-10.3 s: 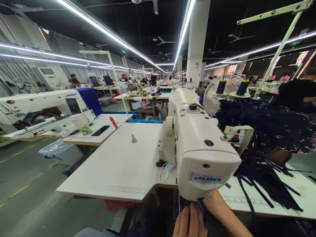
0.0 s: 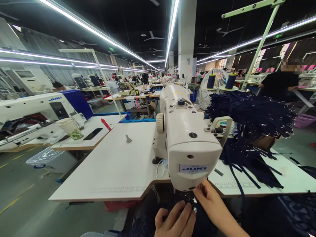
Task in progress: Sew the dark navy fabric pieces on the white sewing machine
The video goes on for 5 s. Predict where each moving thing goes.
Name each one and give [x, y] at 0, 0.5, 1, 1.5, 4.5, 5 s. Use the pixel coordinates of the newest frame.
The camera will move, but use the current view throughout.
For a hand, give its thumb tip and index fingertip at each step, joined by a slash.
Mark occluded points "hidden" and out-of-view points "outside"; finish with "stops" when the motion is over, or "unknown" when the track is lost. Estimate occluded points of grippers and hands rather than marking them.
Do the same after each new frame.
dark navy fabric piece with straps: [184, 204] [187, 200] [184, 198] [185, 198] [194, 235] [193, 229]
right hand: [193, 185]/[194, 188] [189, 181]/[183, 179] [189, 180]/[180, 172] [188, 180]/[182, 175] [196, 210]/[201, 227] [197, 214]/[194, 218]

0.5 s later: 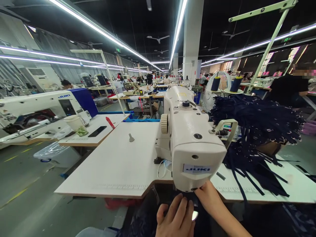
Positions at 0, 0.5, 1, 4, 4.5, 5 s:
dark navy fabric piece with straps: [188, 201] [185, 198] [186, 199] outside [193, 231] [187, 232]
right hand: [191, 182]/[185, 180] [190, 181]/[182, 172] [190, 181]/[183, 176] [197, 212]/[201, 230] [198, 216]/[194, 220] [198, 229]/[188, 220]

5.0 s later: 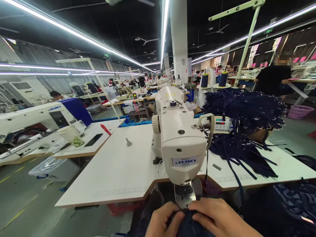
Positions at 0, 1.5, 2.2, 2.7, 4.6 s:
dark navy fabric piece with straps: [187, 223] [194, 202] [195, 202] [195, 201] [190, 199]
left hand: [182, 213]/[180, 221] [181, 198]/[185, 190] stops
right hand: [196, 218]/[186, 211] [192, 180]/[192, 181] [192, 180]/[192, 183] [192, 180]/[192, 182] [192, 181]/[192, 180]

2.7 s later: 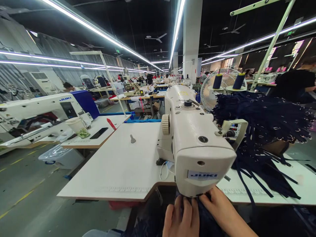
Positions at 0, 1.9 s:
dark navy fabric piece with straps: [203, 216] [197, 212]

